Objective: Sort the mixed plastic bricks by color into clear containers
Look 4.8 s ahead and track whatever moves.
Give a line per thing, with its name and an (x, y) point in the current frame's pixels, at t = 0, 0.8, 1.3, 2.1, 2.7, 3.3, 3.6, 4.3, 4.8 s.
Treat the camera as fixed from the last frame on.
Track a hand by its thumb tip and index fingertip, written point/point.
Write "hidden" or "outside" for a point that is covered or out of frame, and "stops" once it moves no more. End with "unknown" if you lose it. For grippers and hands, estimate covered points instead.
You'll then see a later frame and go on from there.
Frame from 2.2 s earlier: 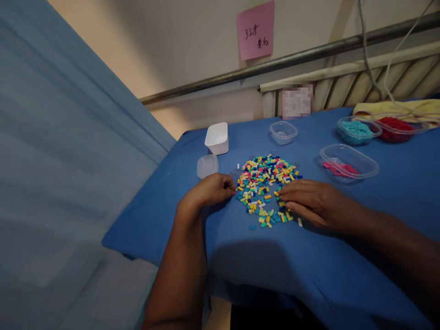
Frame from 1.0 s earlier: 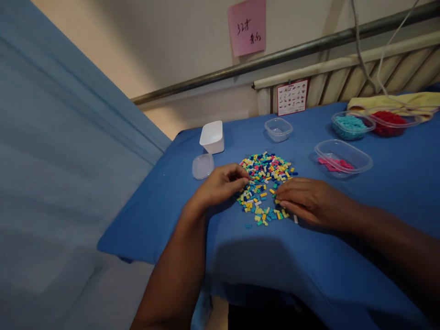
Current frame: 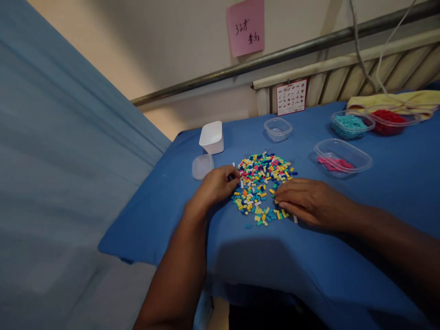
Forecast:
clear container with pink bricks: (342, 159) (342, 159) (342, 159) (342, 159) (337, 152) (317, 142) stops
pile of mixed colored bricks: (263, 186) (263, 186) (263, 186) (263, 186) (263, 186) (272, 183) stops
left hand: (238, 181)/(240, 180) (239, 181)/(242, 180) (285, 182)/(284, 177) (263, 169)/(265, 165) (265, 182)/(275, 174) (274, 192)/(289, 186) (265, 199)/(282, 202) (273, 203)/(282, 178) (271, 186)/(275, 174)
right hand: (283, 207)/(276, 208) (279, 210)/(273, 209) (281, 188)/(275, 182) (319, 154)/(313, 152) (332, 164)/(332, 144) (328, 154)/(312, 143) (300, 181)/(277, 172) (300, 179)/(281, 169) (288, 176)/(275, 165)

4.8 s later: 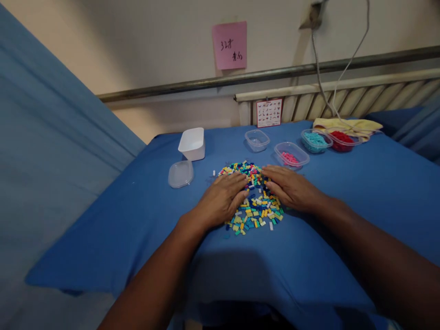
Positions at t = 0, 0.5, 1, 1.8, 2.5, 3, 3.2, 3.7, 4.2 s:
pile of mixed colored bricks: (253, 196) (247, 195) (246, 191) (252, 198) stops
left hand: (250, 197)/(254, 185) (250, 210)/(257, 189) (249, 213)/(261, 204) (242, 197)/(245, 198) (228, 185)/(233, 184) (226, 181)/(230, 181) (222, 180)/(226, 179) (232, 191)/(238, 193) (246, 191)/(252, 192)
right hand: (266, 187)/(254, 176) (262, 207)/(248, 191) (270, 198)/(260, 197) (272, 191)/(265, 190) (277, 182)/(272, 184) (280, 191)/(273, 192) (280, 202)/(279, 203) (272, 184)/(268, 185) (267, 192)/(263, 191)

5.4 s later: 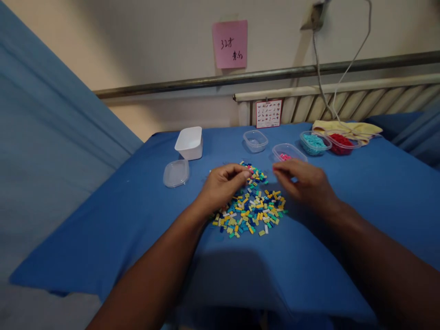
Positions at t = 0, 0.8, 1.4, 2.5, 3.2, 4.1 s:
pile of mixed colored bricks: (250, 201) (238, 199) (245, 201) stops
left hand: (249, 174)/(248, 177) (216, 192)/(224, 190) (222, 192)/(226, 191) (226, 192)/(226, 196) (240, 167)/(235, 168) (240, 174)/(240, 176)
right hand: (277, 173)/(272, 171) (248, 220)/(234, 204) (264, 192)/(261, 198) (262, 194)/(262, 200) (264, 183)/(267, 194) (262, 187)/(260, 193)

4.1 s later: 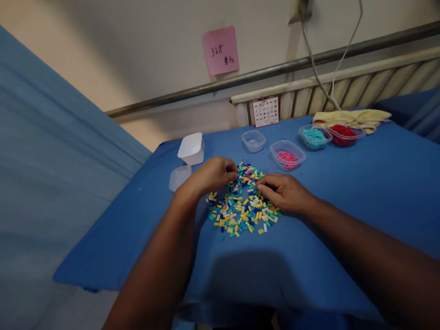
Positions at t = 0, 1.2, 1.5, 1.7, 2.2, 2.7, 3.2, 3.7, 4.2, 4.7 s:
left hand: (238, 175)/(239, 178) (225, 197)/(226, 201) (230, 188)/(236, 188) (236, 190)/(240, 194) (232, 190)/(234, 189) (266, 159)/(265, 157) (256, 184)/(256, 170) (243, 211)/(237, 188) (256, 205)/(248, 184) (244, 226)/(238, 201)
right hand: (259, 187)/(259, 193) (261, 190)/(259, 194) (260, 190)/(259, 194) (260, 189)/(259, 194) (260, 187)/(260, 193) (259, 186)/(258, 192) (263, 177)/(254, 171) (252, 193)/(243, 181) (259, 194)/(250, 184) (254, 214)/(242, 203)

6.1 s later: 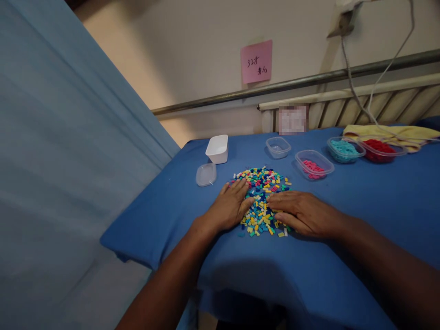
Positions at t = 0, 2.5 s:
right hand: (275, 217)/(265, 214) (281, 174)/(279, 177)

